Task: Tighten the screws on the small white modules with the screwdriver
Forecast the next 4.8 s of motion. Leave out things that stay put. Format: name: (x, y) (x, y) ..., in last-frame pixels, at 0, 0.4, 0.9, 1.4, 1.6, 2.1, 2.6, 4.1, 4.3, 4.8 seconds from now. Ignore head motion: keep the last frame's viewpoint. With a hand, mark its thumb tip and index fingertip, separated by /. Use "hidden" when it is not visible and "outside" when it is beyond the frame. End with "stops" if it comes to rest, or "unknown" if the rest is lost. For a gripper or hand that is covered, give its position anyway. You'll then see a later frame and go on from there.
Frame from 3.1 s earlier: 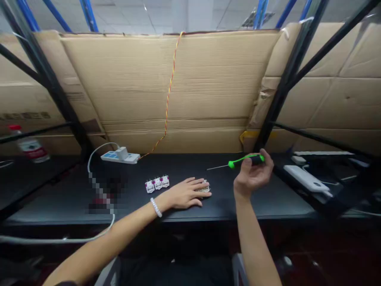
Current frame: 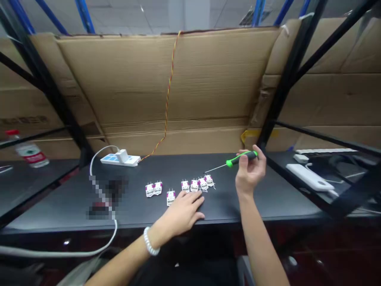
green and black screwdriver: (239, 160) (239, 159) (239, 159) (228, 163) (212, 170) (198, 176) (191, 179) stops
small white and purple module: (171, 198) (171, 198) (176, 202) (182, 207) (187, 207) stops
left hand: (206, 216)/(206, 200) (203, 217)/(203, 201) (188, 209)/(193, 193) (185, 213)/(190, 198) (193, 216)/(194, 202) (189, 214)/(192, 203) (190, 215)/(190, 202) (189, 214)/(190, 206) stops
right hand: (242, 155)/(252, 147) (243, 155)/(252, 147) (243, 154)/(252, 147) (231, 159)/(238, 149) (213, 167)/(218, 155) (201, 174)/(203, 161) (197, 177)/(194, 164) (192, 181)/(194, 169) (200, 176)/(197, 158) (200, 177)/(196, 160)

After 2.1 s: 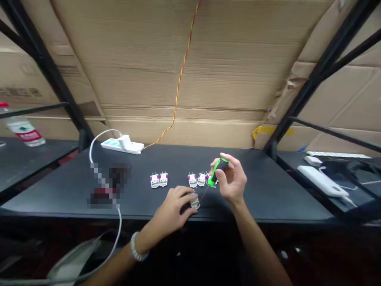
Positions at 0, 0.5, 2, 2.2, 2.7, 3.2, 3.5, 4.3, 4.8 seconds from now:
green and black screwdriver: (217, 173) (209, 176) (212, 180) (213, 177) (211, 177) (212, 178) (209, 178) (149, 256) (148, 267)
right hand: (216, 170)/(220, 156) (213, 174)/(210, 158) (208, 177)/(211, 165) (217, 173)/(216, 153) (218, 174)/(214, 154) (212, 174)/(214, 159) (214, 175)/(211, 159) (168, 220)/(162, 225) outside/(146, 279)

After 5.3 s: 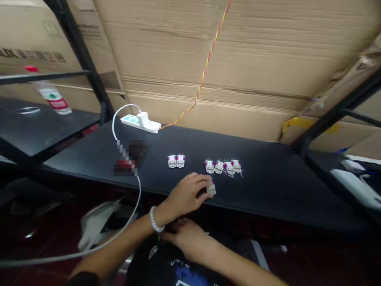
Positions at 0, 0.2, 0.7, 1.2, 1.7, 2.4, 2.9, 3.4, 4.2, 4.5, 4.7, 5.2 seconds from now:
green and black screwdriver: (173, 252) (182, 266) (250, 164) (244, 165) (242, 167) (245, 163) (244, 167) (242, 165) (246, 165) (245, 164) (245, 170) (248, 165)
right hand: (174, 244)/(158, 234) (192, 280)/(165, 264) (245, 162)/(256, 141) (238, 163)/(248, 143) (238, 171)/(244, 146) (249, 164)/(251, 141) (238, 167)/(245, 147) (243, 166)/(246, 142) (248, 166)/(251, 137) (246, 166)/(248, 138) (239, 166)/(247, 144) (255, 164)/(252, 137)

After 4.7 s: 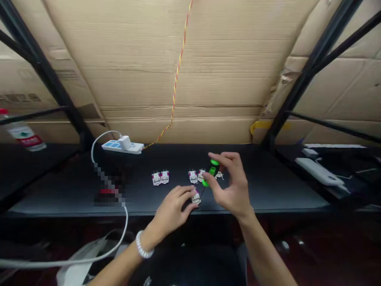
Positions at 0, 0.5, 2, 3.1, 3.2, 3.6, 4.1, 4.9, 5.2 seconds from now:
green and black screwdriver: (210, 175) (211, 170) (224, 170) (212, 171) (212, 171) (213, 174) (211, 169) stops
right hand: (208, 172)/(209, 153) (219, 168)/(211, 147) (218, 163)/(230, 156) (215, 166)/(213, 155) (220, 167)/(213, 153) (210, 172)/(212, 158) (215, 169)/(211, 148) (212, 168)/(213, 144) (214, 168)/(217, 142)

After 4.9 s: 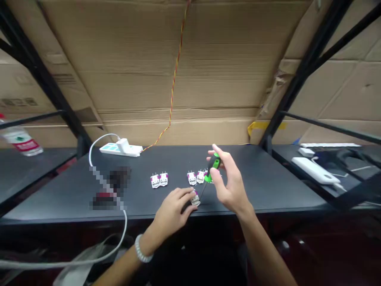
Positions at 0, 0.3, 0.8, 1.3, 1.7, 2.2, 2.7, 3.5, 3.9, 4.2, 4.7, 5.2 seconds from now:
green and black screwdriver: (211, 170) (211, 168) (221, 165) (228, 163) (229, 162) (232, 161) (212, 169) (199, 175) (198, 176) (199, 178) (194, 178) (191, 180)
small white and purple module: (195, 200) (195, 199) (192, 195) (187, 193) (186, 197) (185, 190) (185, 197) stops
left hand: (195, 205)/(198, 195) (195, 205)/(198, 196) (190, 202)/(196, 203) (187, 196)/(188, 199) (197, 192)/(196, 198) (193, 188)/(191, 191) (181, 201)/(189, 195) (183, 201)/(187, 194) (184, 203)/(187, 195) stops
right hand: (210, 169)/(211, 146) (212, 170)/(214, 143) (221, 167)/(231, 140) (228, 165)/(236, 138) (228, 165)/(236, 138) (230, 164)/(236, 139) (209, 169)/(214, 148) (195, 178)/(200, 156) (195, 179)/(200, 157) (195, 180)/(200, 159) (195, 181)/(194, 161) (199, 182)/(188, 168)

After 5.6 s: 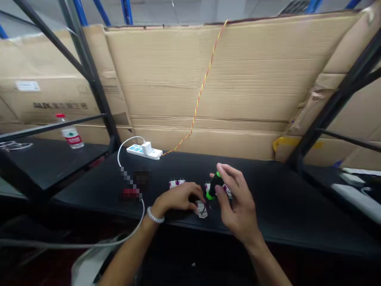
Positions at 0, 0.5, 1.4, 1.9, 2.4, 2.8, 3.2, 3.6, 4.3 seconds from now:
right hand: (218, 187)/(215, 167) (218, 185)/(211, 169) (211, 184)/(211, 168) (219, 183)/(212, 162) (206, 189)/(206, 169) (214, 187)/(207, 169) (212, 186)/(210, 164) (213, 184)/(210, 167) (211, 184)/(208, 164)

